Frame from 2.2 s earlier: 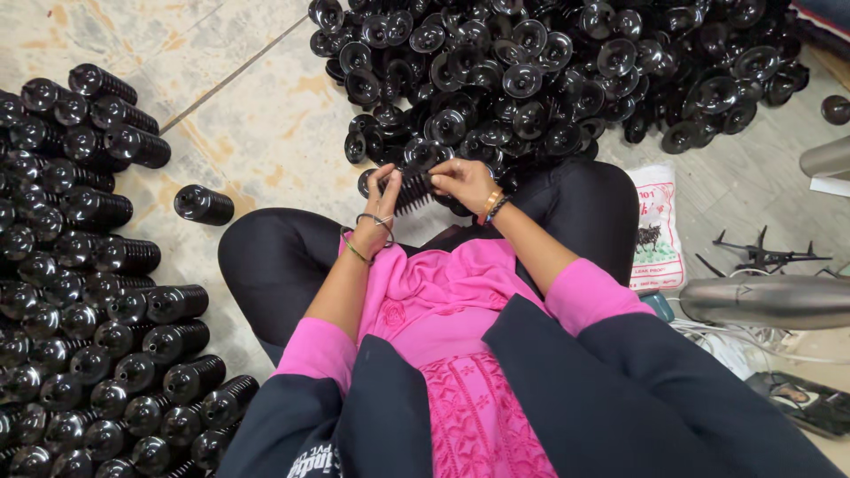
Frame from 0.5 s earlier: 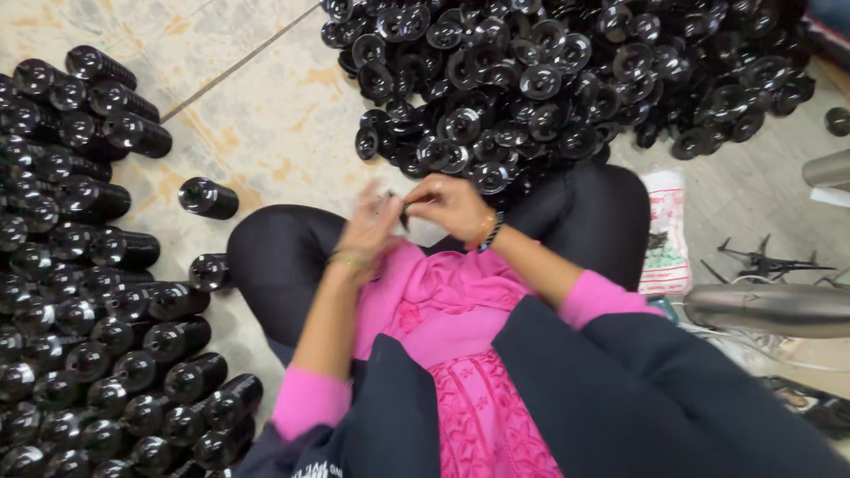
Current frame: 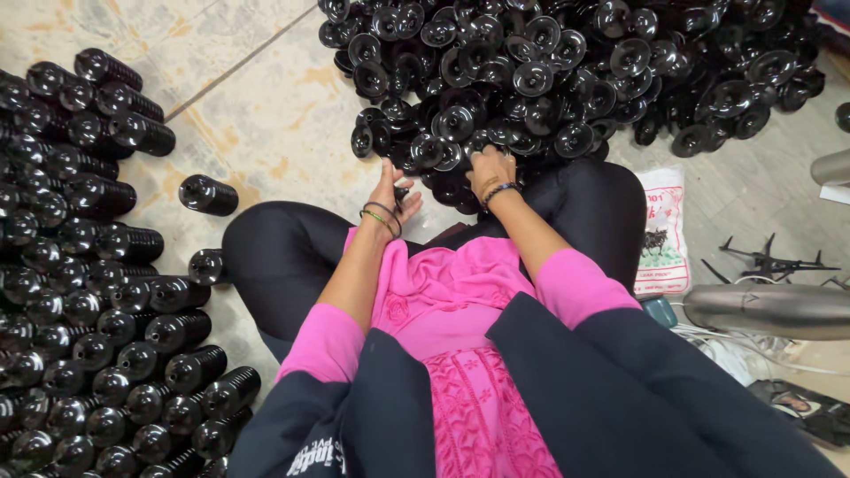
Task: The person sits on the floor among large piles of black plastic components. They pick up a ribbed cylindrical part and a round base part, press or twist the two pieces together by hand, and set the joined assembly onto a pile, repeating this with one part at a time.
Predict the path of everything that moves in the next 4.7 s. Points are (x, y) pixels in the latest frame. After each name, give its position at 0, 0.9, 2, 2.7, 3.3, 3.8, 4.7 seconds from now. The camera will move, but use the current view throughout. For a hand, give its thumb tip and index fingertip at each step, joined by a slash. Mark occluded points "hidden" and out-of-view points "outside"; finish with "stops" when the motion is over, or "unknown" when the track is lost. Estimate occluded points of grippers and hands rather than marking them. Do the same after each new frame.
ribbed stack of black discs: (400, 198) (400, 182) (413, 199) (394, 188) (408, 191) (387, 185) (391, 188)
left hand: (386, 155)/(405, 168) (416, 166)/(408, 166) (404, 168)/(411, 174) (374, 148)/(398, 159) (406, 160)/(409, 167) (390, 155)/(382, 158) (383, 152)/(381, 162)
right hand: (463, 174)/(471, 161) (423, 185)/(419, 181) (424, 201)/(416, 187) (424, 147)/(412, 137) (423, 186)/(419, 179) (409, 154)/(409, 137) (423, 166)/(428, 154)

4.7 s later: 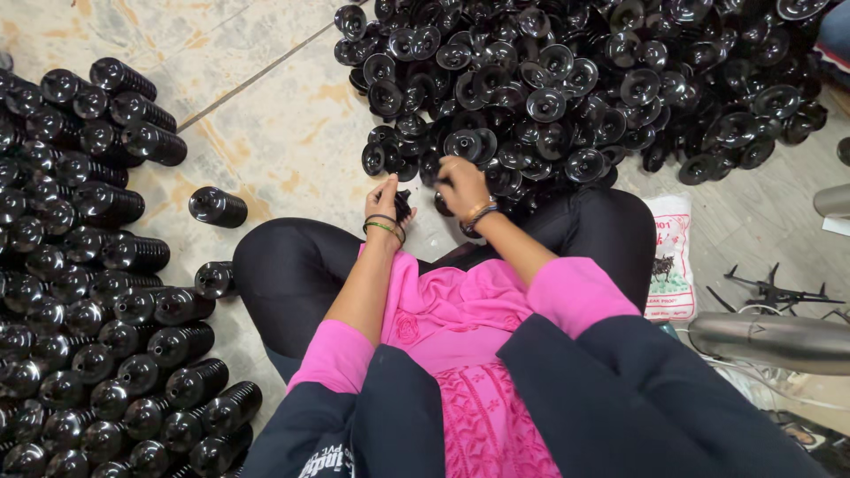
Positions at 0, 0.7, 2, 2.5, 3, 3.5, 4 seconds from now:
ribbed stack of black discs: (401, 206) (432, 207) (432, 202) (405, 196) (415, 197) (430, 200) (424, 264)
left hand: (395, 171)/(392, 180) (426, 183)/(432, 183) (448, 204)/(429, 184) (411, 174)/(391, 176) (422, 177)/(409, 178) (432, 188)/(420, 179) (427, 296)/(424, 243)
right hand: (434, 186)/(440, 174) (446, 200)/(440, 198) (454, 199)/(450, 194) (452, 150)/(433, 142) (475, 152)/(485, 141) (460, 195)/(450, 182) (446, 252)/(439, 244)

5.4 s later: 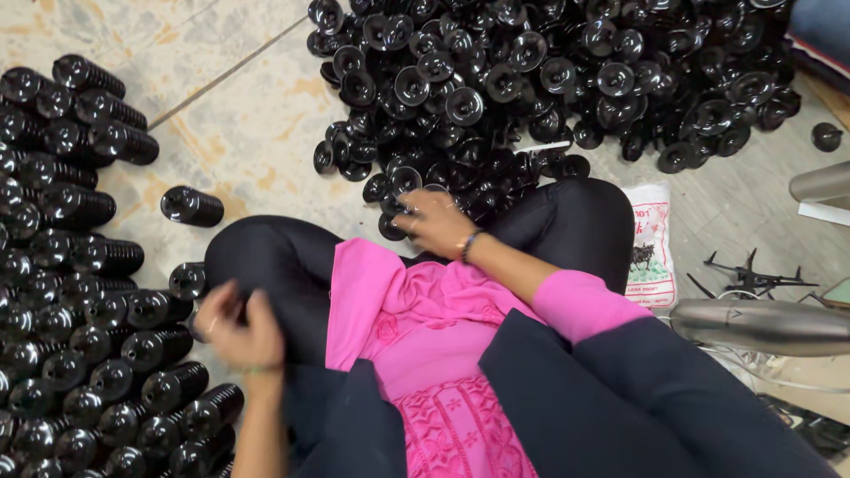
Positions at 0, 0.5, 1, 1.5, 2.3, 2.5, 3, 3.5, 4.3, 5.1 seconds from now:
ribbed stack of black discs: hidden (376, 184) (413, 214) (376, 196) (416, 206) (406, 198) (405, 198) (415, 203) (408, 196) (389, 194)
left hand: (263, 297)/(239, 290) (384, 185)/(374, 177) (421, 198)/(426, 191) (362, 168)/(375, 178) (422, 192)/(417, 181) (408, 176)/(404, 177) (404, 173)/(407, 174) (416, 184)/(424, 180) (417, 189)/(414, 178) (403, 177)/(387, 176)
right hand: (420, 230)/(407, 215) (461, 176)/(449, 153) (429, 208)/(425, 187) (426, 161)/(429, 137) (449, 184)/(449, 173) (483, 157)/(477, 135) (455, 166)/(459, 153) (439, 200)/(430, 177) (442, 193)/(434, 183) (477, 166)/(480, 159)

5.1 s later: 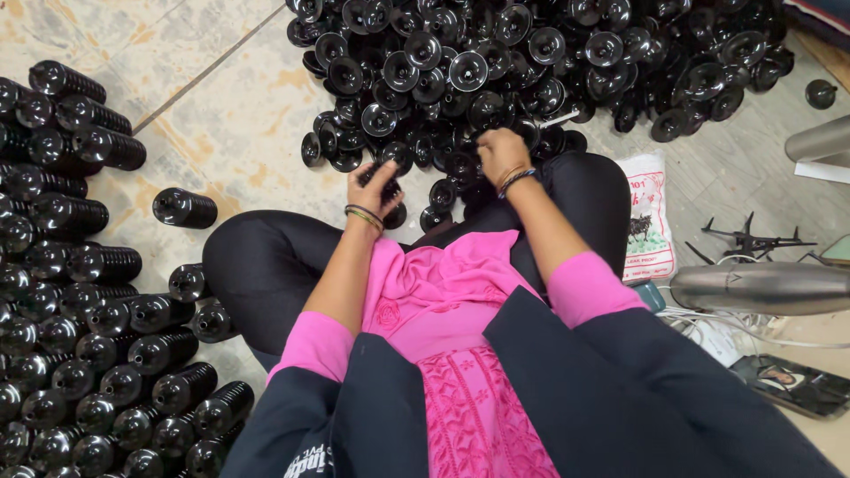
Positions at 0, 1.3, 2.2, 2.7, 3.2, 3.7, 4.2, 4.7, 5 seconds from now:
ribbed stack of black discs: (381, 182) (398, 183) (375, 174) (396, 182) (341, 160) (304, 157) (320, 151) (315, 157) (326, 156)
round black plastic disc: hidden hidden (390, 213) (390, 213) (390, 213) (378, 211) (367, 209) (382, 201) (413, 201)
left hand: (394, 164)/(378, 164) (406, 170)/(395, 163) (379, 156)/(368, 154) (402, 169)/(399, 161) (343, 140)/(332, 137) (297, 141)/(290, 145) (317, 137)/(303, 142) (314, 139)/(302, 146) (324, 136)/(309, 142)
right hand: (468, 148)/(471, 140) (431, 168)/(426, 160) (446, 201)/(425, 191) (428, 180)/(418, 161) (396, 194)/(382, 183) (391, 196)/(386, 190) (365, 203)/(370, 189) (386, 202)/(376, 196) (411, 200)/(408, 198)

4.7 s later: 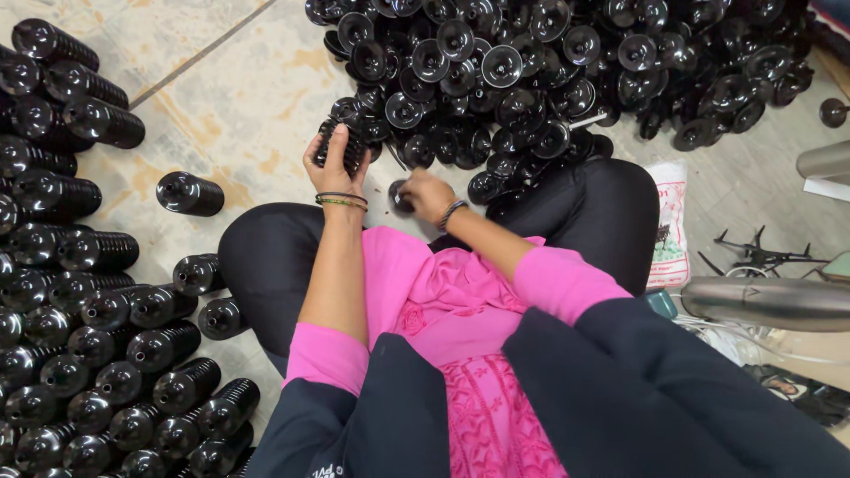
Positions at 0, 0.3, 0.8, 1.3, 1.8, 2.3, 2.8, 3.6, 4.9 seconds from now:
ribbed stack of black discs: (340, 147) (351, 148) (374, 162) (414, 175) (440, 203) (218, 137) (214, 187) (197, 192) (197, 192)
round black plastic disc: (402, 197) (434, 198) (446, 176) hidden hidden hidden hidden hidden hidden
left hand: (340, 129)/(323, 134) (352, 126)/(332, 131) (383, 137)/(369, 134) (426, 173)/(404, 152) (443, 230)/(436, 166) (261, 151)/(213, 121) (251, 186)/(192, 181) (376, 169)/(329, 163) (430, 154)/(399, 136)
right hand: (407, 198)/(396, 191) (433, 197)/(429, 195) (444, 167)/(441, 159) (448, 165)/(444, 157) (444, 186)/(439, 174) (608, 133)/(636, 109) (523, 147)/(535, 117) outside (522, 119)/(528, 89)

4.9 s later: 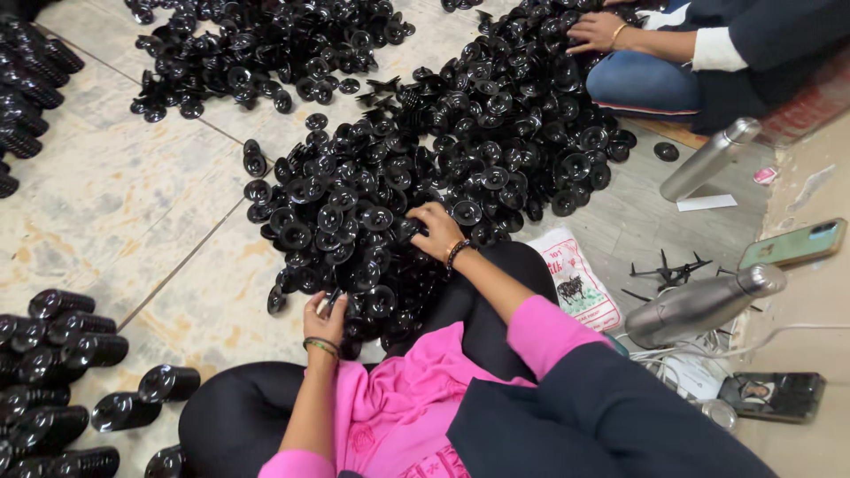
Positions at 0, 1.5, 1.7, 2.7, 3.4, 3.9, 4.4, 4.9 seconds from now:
short stack of black discs: (327, 304) (281, 334) (297, 327) (343, 319) (339, 318) (348, 313) (326, 314) (338, 312)
left hand: (347, 288)/(324, 282) (253, 313)/(268, 312) (283, 302)/(278, 308) (331, 295)/(332, 293) (329, 290)/(340, 301) (363, 311)/(353, 296) (320, 288)/(316, 295) (339, 289)/(336, 291)
right hand: (410, 239)/(404, 218) (332, 359)/(321, 354) (340, 358)/(332, 350) (343, 307)/(334, 285) (360, 280)/(357, 272) (363, 307)/(357, 302) (377, 255)/(385, 234) (376, 260)/(383, 249)

